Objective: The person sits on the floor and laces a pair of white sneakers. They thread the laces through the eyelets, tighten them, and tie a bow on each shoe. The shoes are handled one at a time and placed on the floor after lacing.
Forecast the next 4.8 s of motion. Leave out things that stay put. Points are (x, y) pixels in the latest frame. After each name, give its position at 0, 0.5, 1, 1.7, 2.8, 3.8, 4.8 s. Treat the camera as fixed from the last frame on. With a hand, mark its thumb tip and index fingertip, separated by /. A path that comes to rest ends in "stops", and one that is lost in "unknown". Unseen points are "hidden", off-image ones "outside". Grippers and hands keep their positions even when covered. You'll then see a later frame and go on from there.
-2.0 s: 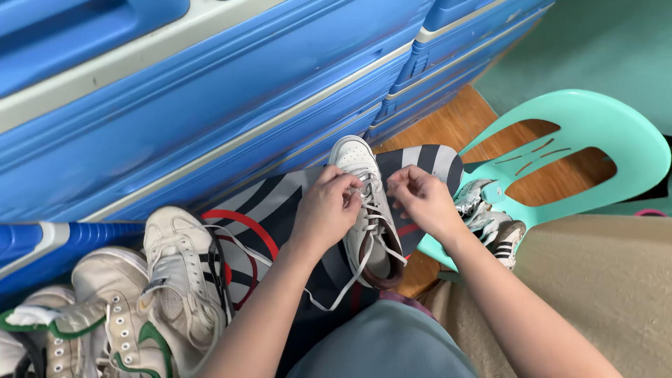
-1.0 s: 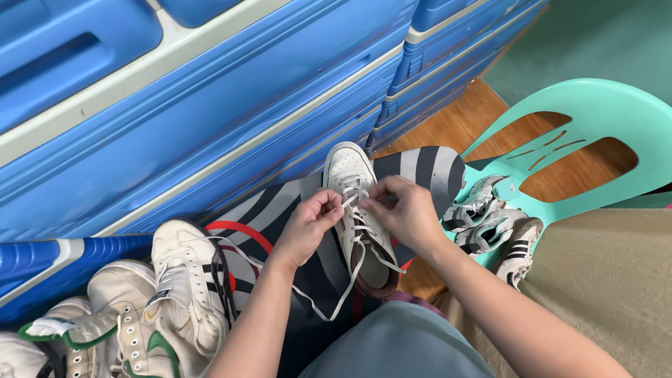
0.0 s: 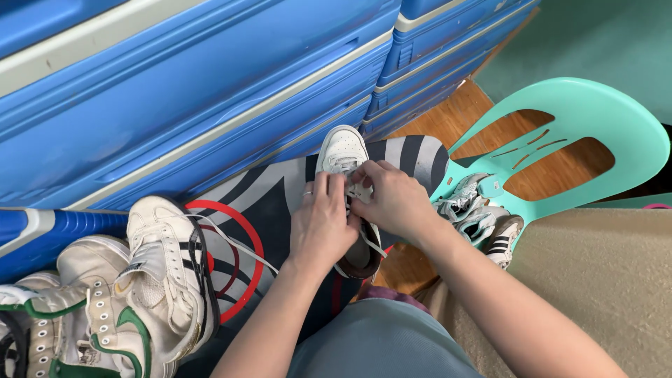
white sneaker with brown lining: (350, 202) (352, 199) (350, 204) (354, 202) (365, 201) (363, 201) (366, 206)
white shoelace: (355, 192) (354, 192) (352, 195) (357, 195) (368, 193) (367, 191) (370, 197)
left hand: (351, 212)/(344, 182) (351, 223)/(343, 189) (359, 222)/(340, 190) (351, 195)/(354, 188) (365, 218)/(351, 179) (368, 221)/(349, 187) (370, 181)/(368, 175)
right hand: (355, 204)/(358, 180) (367, 202)/(365, 185) (355, 189)/(357, 188) (367, 191)/(360, 188) (378, 198)/(380, 194) (385, 174)/(382, 175) (389, 188)/(384, 179)

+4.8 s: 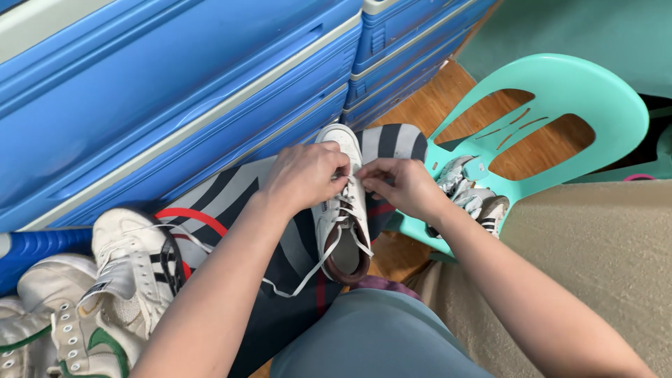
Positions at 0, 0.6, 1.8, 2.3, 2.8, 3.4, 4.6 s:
white sneaker with brown lining: (342, 205) (349, 204) (337, 204) (338, 200) (343, 197) (339, 195) (337, 188)
left hand: (343, 180)/(341, 173) (339, 177)/(335, 168) (320, 207)/(319, 201) (344, 228)/(336, 210) (344, 221)/(335, 215) (337, 220)/(324, 214) (345, 211)/(330, 193)
right hand: (365, 184)/(360, 175) (360, 196)/(366, 200) (370, 209)/(369, 209) (357, 221)/(364, 216) (364, 214)/(365, 206) (365, 198)/(366, 198) (370, 205)/(375, 207)

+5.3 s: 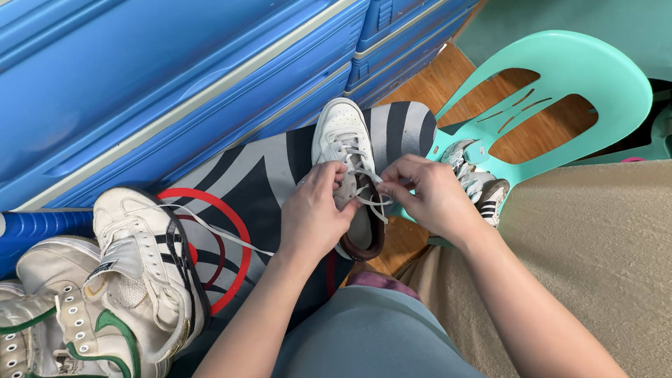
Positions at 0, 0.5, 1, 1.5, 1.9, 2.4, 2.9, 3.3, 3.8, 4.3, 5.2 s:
white sneaker with brown lining: (349, 178) (350, 184) (345, 185) (345, 185) (342, 180) (338, 181) stops
white shoelace: (362, 180) (360, 182) (352, 190) (345, 186) (357, 176) (347, 176) (344, 174) (341, 175) (344, 171) (342, 177) (339, 176)
left hand: (359, 202)/(343, 171) (357, 194)/(349, 184) (336, 205)/(329, 208) (324, 192)/(318, 189) (353, 202)/(348, 199) (342, 218)/(326, 208) (337, 212)/(324, 202) (342, 206)/(338, 190) (337, 205)/(334, 199) (331, 203)/(328, 190) (352, 195)/(323, 145)
right hand: (383, 190)/(387, 184) (391, 194)/(369, 167) (380, 201)/(357, 172) (376, 215)/(374, 195) (363, 205)/(372, 181) (357, 201)/(375, 190) (345, 210)/(344, 201) (355, 214)/(361, 201) (359, 192)/(373, 184) (380, 188)/(373, 175) (381, 233)/(394, 230)

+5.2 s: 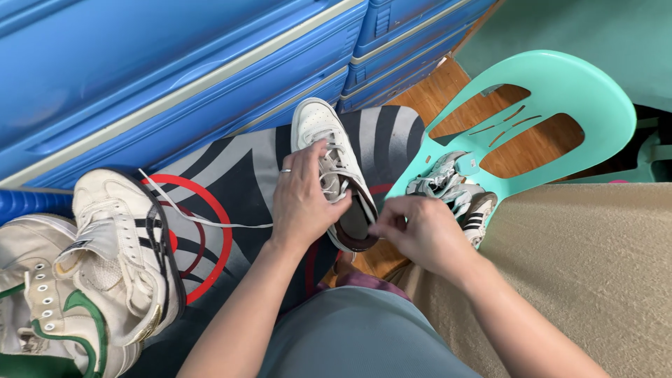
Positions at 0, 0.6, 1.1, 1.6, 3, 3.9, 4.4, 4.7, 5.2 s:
white shoelace: (337, 173) (335, 177) (332, 177) (335, 184) (335, 171) (340, 185) (345, 188) (338, 182) (339, 183)
left hand: (349, 193)/(324, 141) (343, 214)/(318, 184) (330, 217)/(314, 237) (330, 251)/(315, 259) (330, 189)/(327, 186) (334, 196)/(329, 186) (341, 211)/(335, 205) (336, 204)/(327, 200) (334, 207)/(330, 202)
right hand: (375, 233)/(388, 230) (353, 199)/(354, 173) (348, 190)/(352, 166) (345, 190)/(339, 178) (346, 189)/(346, 183) (354, 224)/(359, 224) (367, 213)/(364, 202) (351, 202)/(350, 193) (352, 225)/(353, 206)

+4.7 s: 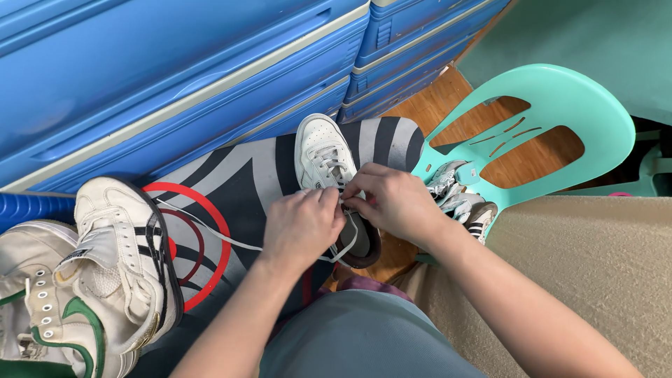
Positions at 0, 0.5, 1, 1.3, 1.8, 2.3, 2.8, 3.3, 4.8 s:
white shoelace: (339, 187) (340, 187) (338, 186) (345, 190) (351, 195) (348, 194) (338, 186) (332, 180) (333, 173)
left hand: (338, 207)/(329, 204) (335, 211)/(332, 205) (340, 209)/(334, 207) (321, 198)/(327, 214) (344, 218)/(345, 207) (348, 221)/(339, 220) (346, 216)/(336, 215) (326, 219)/(316, 188) (329, 181)/(326, 173)
right hand: (352, 205)/(351, 197) (354, 228)/(355, 209) (357, 224)/(358, 215) (354, 228)/(356, 213) (354, 222)/(356, 215) (359, 228)/(359, 217) (369, 229)/(388, 218) (362, 217)/(361, 171) (344, 175)/(343, 167)

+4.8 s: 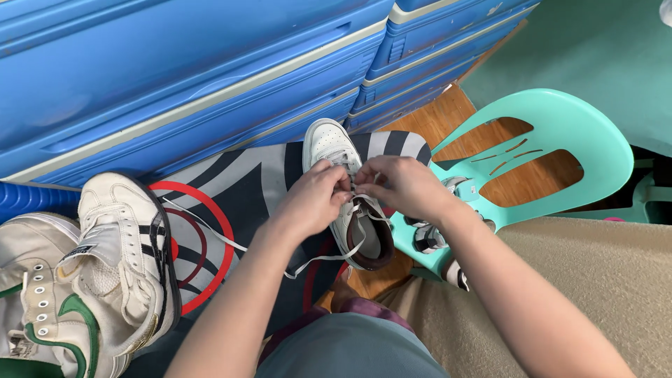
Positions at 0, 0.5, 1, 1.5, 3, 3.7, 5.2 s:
white sneaker with brown lining: (346, 194) (352, 192) (348, 189) (349, 197) (427, 124) (575, 5) outside
white shoelace: (352, 189) (355, 186) (352, 178) (350, 189) (438, 136) (592, 36) outside
left hand: (346, 196)/(343, 188) (348, 188)/(342, 182) (359, 219)/(355, 193) (334, 187)/(328, 174) (409, 192)/(375, 111) (583, 119)/outside (585, 45)/outside
right hand: (363, 192)/(362, 184) (367, 177)/(365, 178) (374, 214)/(374, 189) (364, 183)/(366, 172) (433, 180)/(462, 139) (490, 147)/(538, 131) (627, 54)/(609, 52)

